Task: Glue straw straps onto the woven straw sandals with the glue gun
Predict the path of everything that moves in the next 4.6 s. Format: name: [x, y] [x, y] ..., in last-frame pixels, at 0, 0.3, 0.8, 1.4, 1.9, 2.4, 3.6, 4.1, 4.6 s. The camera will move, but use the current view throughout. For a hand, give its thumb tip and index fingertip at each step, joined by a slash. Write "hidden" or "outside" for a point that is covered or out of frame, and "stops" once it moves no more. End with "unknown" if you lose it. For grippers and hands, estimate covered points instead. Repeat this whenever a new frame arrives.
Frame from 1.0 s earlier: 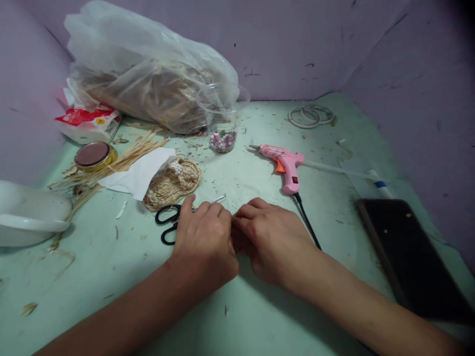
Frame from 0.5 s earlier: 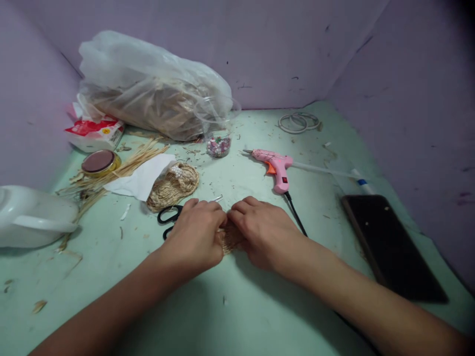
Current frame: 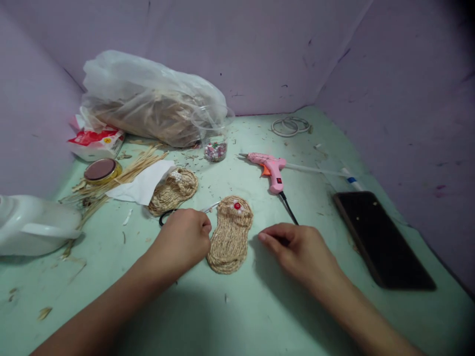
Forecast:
left hand: [204, 228]/[205, 242] [218, 230]/[216, 243] [226, 232]/[217, 243] [225, 232]/[220, 242] [225, 236]/[221, 242] [225, 234]/[220, 240] [225, 231]/[219, 242] [223, 232]/[219, 243] [217, 241]/[222, 247]
right hand: [264, 233]/[258, 238] [250, 235]/[247, 241] [246, 232]/[251, 243] [247, 234]/[249, 242] [248, 235]/[248, 241] [247, 234]/[249, 241] [245, 232]/[249, 241] [246, 234]/[248, 241] [253, 242]/[248, 248]

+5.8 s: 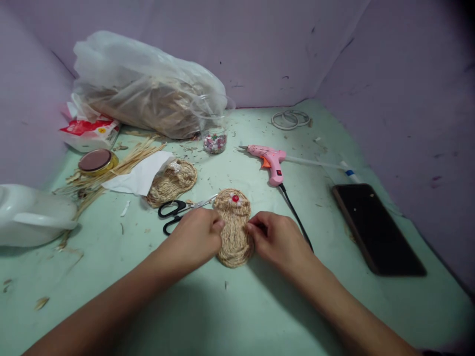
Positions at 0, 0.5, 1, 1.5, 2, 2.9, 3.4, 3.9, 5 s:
woven straw sandal with red bead: [233, 227] [238, 219] [238, 219] [238, 219] [238, 219] [238, 219] [238, 219] [238, 219] [233, 227]
left hand: [222, 224]/[217, 239] [229, 229]/[222, 225] [205, 221]/[205, 214] [188, 208]/[177, 227] [214, 232]/[228, 220] [214, 235]/[228, 215] [215, 238]/[232, 217] [215, 236]/[230, 217] [228, 240]/[230, 232]
right hand: [250, 228]/[248, 234] [251, 230]/[265, 219] [272, 214]/[275, 200] [289, 206]/[287, 197] [263, 223]/[254, 211] [266, 221]/[256, 207] [256, 220]/[248, 204] [268, 215]/[262, 204] [243, 237]/[230, 227]

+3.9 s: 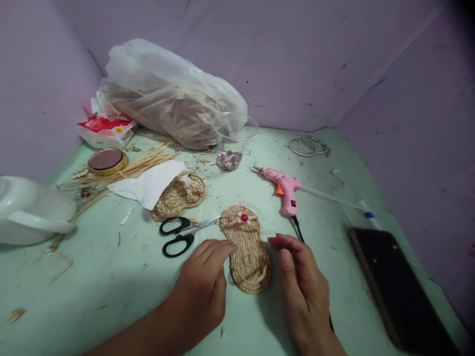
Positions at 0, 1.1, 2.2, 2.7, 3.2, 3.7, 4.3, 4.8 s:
woven straw sandal with red bead: [246, 249] [238, 257] [236, 257] [233, 257] [232, 254] [234, 257] [238, 267] [236, 285]
left hand: [219, 268]/[238, 249] [232, 275]/[235, 264] [233, 268]/[236, 253] [232, 268]/[235, 260] [229, 265]/[237, 248] [227, 271]/[234, 256] [228, 270]/[231, 257] [221, 272]/[210, 291]
right hand: [281, 254]/[275, 238] [248, 274]/[235, 258] [244, 270]/[240, 265] [245, 270]/[240, 262] [245, 271]/[238, 258] [244, 266]/[236, 261] [284, 267]/[282, 245] [248, 283]/[253, 304]

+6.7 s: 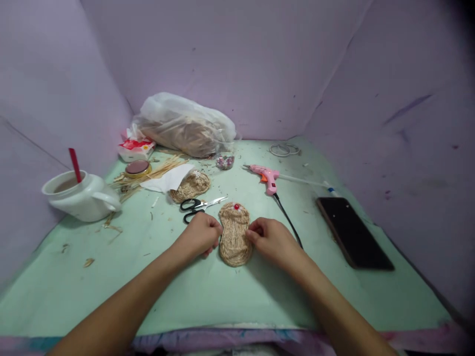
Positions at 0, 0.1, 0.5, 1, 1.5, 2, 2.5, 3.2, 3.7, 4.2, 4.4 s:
woven straw sandal with red bead: [235, 234] [236, 229] [238, 205] [236, 215] [236, 219] [227, 238] [228, 241] [231, 228] [241, 217] [235, 223] [235, 225]
left hand: [225, 233]/[222, 239] [228, 232]/[225, 238] [230, 211]/[230, 218] [235, 219]/[229, 223] [210, 199]/[211, 197] [211, 201]/[212, 197] [214, 208]/[218, 200] [205, 197]/[209, 196] [212, 203]/[208, 209] [204, 209]/[203, 214] [215, 211]/[211, 219]
right hand: [249, 232]/[250, 235] [245, 227]/[249, 224] [245, 209]/[242, 198] [237, 218]/[236, 205] [237, 217]/[235, 208] [228, 236]/[224, 228] [227, 236]/[223, 228] [233, 226]/[232, 219] [244, 214]/[242, 208] [237, 222]/[234, 211] [237, 223]/[234, 210]

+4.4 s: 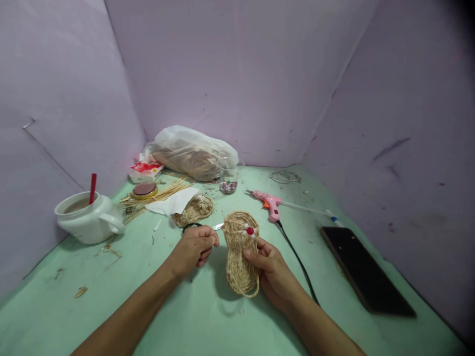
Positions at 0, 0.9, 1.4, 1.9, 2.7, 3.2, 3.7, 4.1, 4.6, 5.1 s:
woven straw sandal with red bead: [241, 253] [236, 268] [235, 268] [235, 269] [236, 269] [243, 270] [233, 264] [234, 260] [243, 257] [244, 255]
left hand: [221, 238]/[216, 246] [241, 264]/[240, 263] [239, 264]/[237, 261] [241, 265]/[239, 263] [220, 246]/[206, 266] [227, 275]/[212, 293] [211, 244]/[212, 252] [223, 238]/[228, 242] [241, 245]/[243, 249] [241, 248]/[243, 250]
right hand: [243, 251]/[240, 237] [253, 228]/[248, 228] [247, 228]/[246, 232] [282, 203]/[280, 217] [266, 247]/[265, 256] [265, 253]/[265, 252] [243, 280]/[241, 286] [251, 274]/[241, 278] [257, 267]/[245, 269] [258, 264]/[248, 270]

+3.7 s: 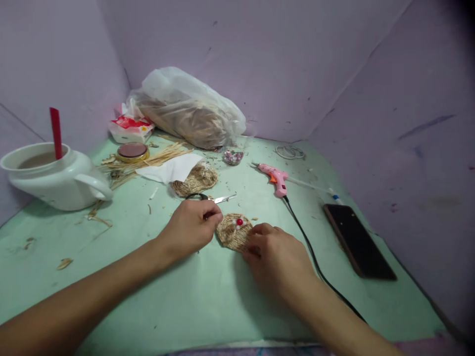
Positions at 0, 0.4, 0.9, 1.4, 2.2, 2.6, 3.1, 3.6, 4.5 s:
woven straw sandal with red bead: [242, 237] [247, 234] [254, 231] [254, 229] [253, 231] [258, 235] [258, 235] [258, 234] [269, 226]
left hand: [220, 217]/[219, 225] [233, 211]/[237, 216] [248, 218]/[250, 222] [248, 221]/[250, 223] [254, 212]/[247, 219] [228, 215]/[225, 224] [227, 210]/[229, 194] [244, 237]/[243, 240] [243, 219]/[239, 227]
right hand: [251, 252]/[249, 257] [260, 247]/[248, 250] [268, 240]/[254, 242] [268, 238]/[258, 243] [264, 245]/[254, 245] [317, 220]/[304, 211] [304, 248]/[288, 240] [266, 231]/[265, 225] [278, 224]/[273, 215]

